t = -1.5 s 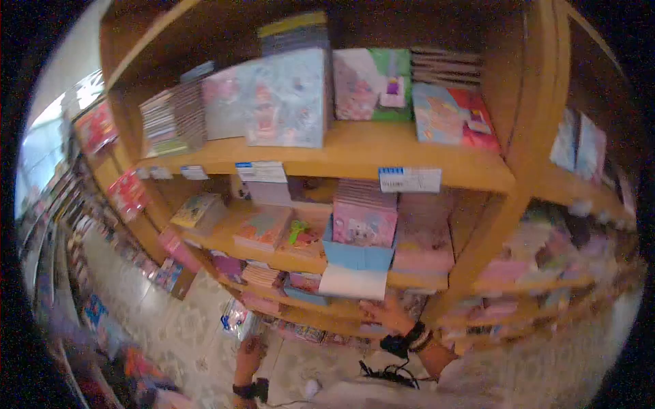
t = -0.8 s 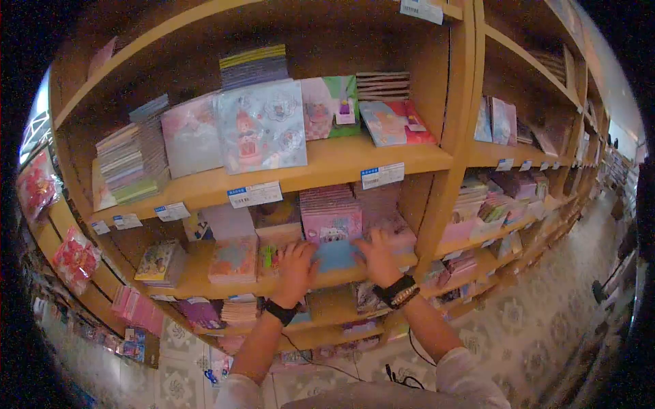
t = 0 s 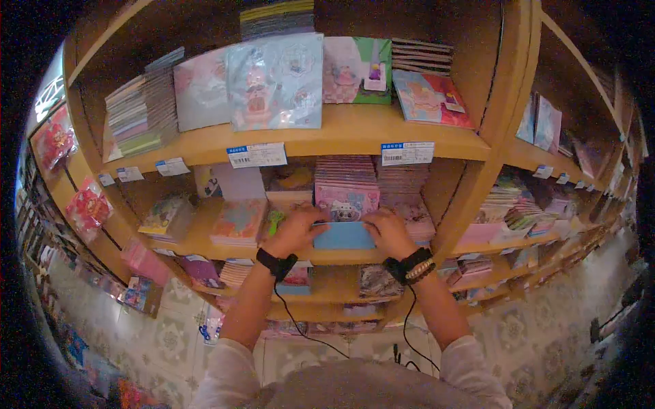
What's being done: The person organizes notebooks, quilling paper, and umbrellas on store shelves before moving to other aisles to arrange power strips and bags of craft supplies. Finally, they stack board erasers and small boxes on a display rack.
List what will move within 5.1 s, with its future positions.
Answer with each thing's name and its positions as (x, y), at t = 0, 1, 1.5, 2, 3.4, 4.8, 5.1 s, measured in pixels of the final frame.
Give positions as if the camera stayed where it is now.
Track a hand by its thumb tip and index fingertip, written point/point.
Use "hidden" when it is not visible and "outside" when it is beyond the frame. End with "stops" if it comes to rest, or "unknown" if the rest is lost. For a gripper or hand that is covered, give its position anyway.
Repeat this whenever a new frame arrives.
blue and red cartoon notebook: (432, 99) (432, 99) (432, 99) (432, 99) (430, 75) (424, 76) (424, 76)
left hand: (326, 226)/(326, 220) (322, 258)/(327, 232) (303, 245)/(304, 229) (354, 201)/(362, 180) (398, 105)/(387, 89) (261, 106)/(268, 95) (242, 110)/(241, 80)
right hand: (368, 226)/(367, 220) (373, 254)/(375, 230) (392, 245)/(393, 229) (469, 170)/(474, 151) (432, 108)/(428, 89) (436, 109)/(428, 90) (413, 123)/(407, 93)

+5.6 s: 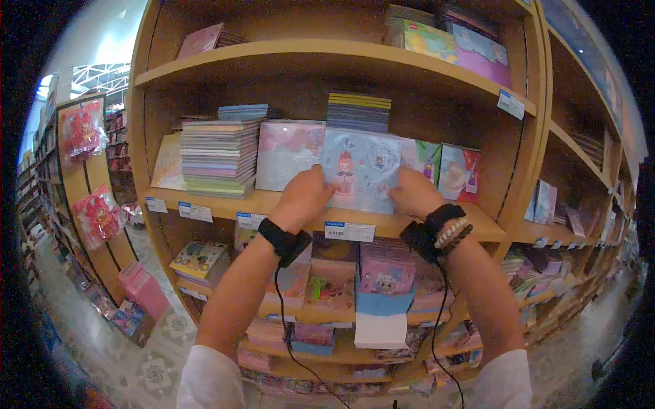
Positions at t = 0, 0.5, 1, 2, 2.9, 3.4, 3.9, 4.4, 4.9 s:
left hand: (335, 187)/(319, 182) (293, 251)/(278, 222) outside unknown
right hand: (393, 190)/(401, 182) (388, 246)/(388, 231) outside unknown

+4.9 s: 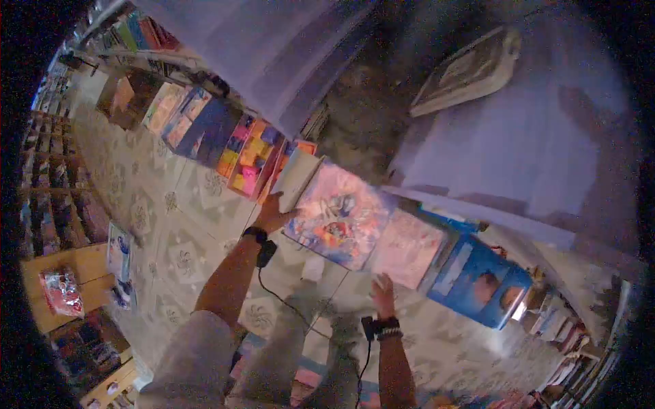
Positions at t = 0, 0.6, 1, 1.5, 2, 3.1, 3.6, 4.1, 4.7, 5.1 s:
large blue box with colorful cartoon top: (340, 215) (343, 215) (336, 244) (333, 235) (336, 229) (347, 213) stops
left hand: (299, 212)/(280, 191) (309, 215)/(298, 202) (288, 200)/(289, 198) (291, 229)/(296, 224) (290, 224)/(299, 223) (257, 299)/(264, 297) (243, 273)/(247, 273) (231, 231)/(233, 228) (238, 249)/(240, 247) (228, 216)/(232, 214)
right hand: (374, 282)/(382, 271) (371, 254)/(370, 247) (376, 255)/(377, 243) (359, 267)/(363, 257) (358, 269)/(359, 263) (325, 326)/(326, 321) (282, 223)/(278, 224) (271, 210)/(271, 209) (274, 237)/(272, 238) (284, 192)/(294, 196)

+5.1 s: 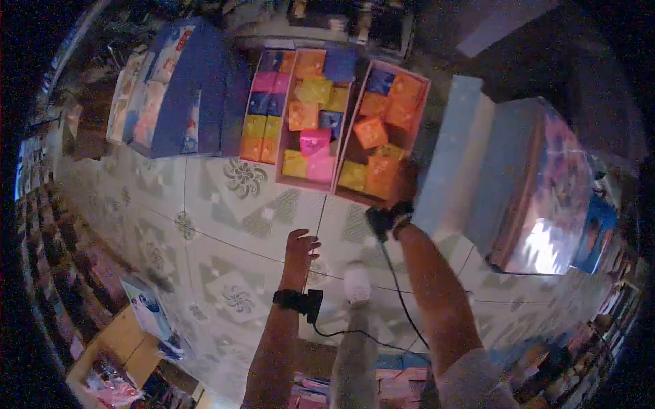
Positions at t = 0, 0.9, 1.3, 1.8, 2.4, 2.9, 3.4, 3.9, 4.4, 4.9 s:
left hand: (305, 240)/(306, 230) (275, 178)/(280, 173) (302, 232)/(298, 218) (508, 324)/(514, 310) unknown
right hand: (394, 165)/(405, 168) (412, 147)/(406, 138) (412, 273)/(411, 256) (523, 366)/(513, 352) unknown

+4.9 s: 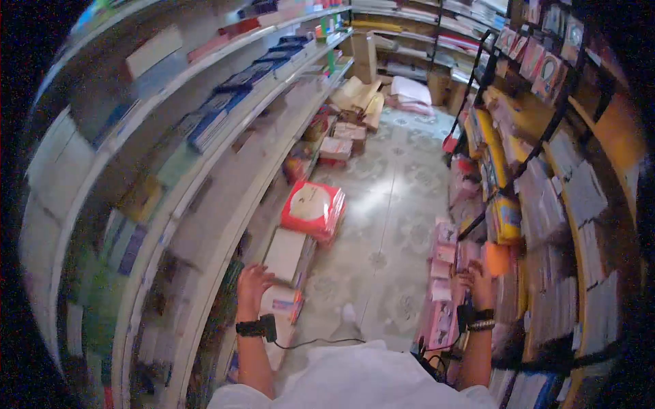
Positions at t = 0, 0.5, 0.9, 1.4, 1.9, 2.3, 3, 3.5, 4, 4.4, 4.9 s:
rainbow quilling paper pack with butterfly card: hidden hidden (532, 155) (532, 155) (532, 155) (534, 156) (531, 173) (522, 151) (518, 150) (517, 146) (519, 142)
left hand: (255, 270)/(260, 264) (325, 155)/(325, 153) (316, 128)/(315, 128) (382, 89)/(382, 88) (428, 93)/(431, 94) (454, 99)/(456, 102) (468, 103)/(470, 106) (505, 133)/(505, 138) (508, 143)/(510, 146) (505, 142)/(509, 147) (509, 136)/(511, 143)
right hand: (474, 270)/(475, 262) (489, 187)/(489, 184) (458, 119)/(457, 118) (486, 125)/(488, 127) (513, 148)/(517, 151) (526, 151)/(531, 160) (521, 174)/(523, 178) (517, 155)/(517, 157) (509, 158)/(508, 160) (517, 153)/(517, 155) (519, 152)/(523, 154)

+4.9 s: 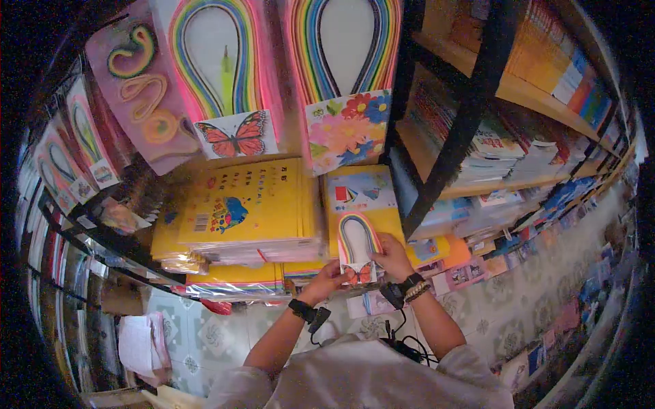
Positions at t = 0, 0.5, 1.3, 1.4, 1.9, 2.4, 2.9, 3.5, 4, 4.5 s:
rainbow quilling paper pack with butterfly card: (357, 247) (353, 246) (360, 213) (359, 209) (354, 194) stops
left hand: (354, 273)/(355, 265) (351, 268)/(354, 263) (360, 233)/(359, 229) (359, 229)/(356, 224) (352, 224)/(348, 212) (353, 223)/(346, 208) (322, 333)/(320, 322) outside (237, 372)/(226, 361) (195, 125)/(131, 97)
right hand: (373, 249)/(375, 237) (374, 254)/(369, 244) (379, 235)/(377, 219) (376, 229)/(374, 214) (362, 209)/(366, 204) (361, 214)/(365, 207) (411, 273)/(408, 262) (369, 298)/(367, 288) (397, 203)/(416, 167) (246, 112)/(227, 29)

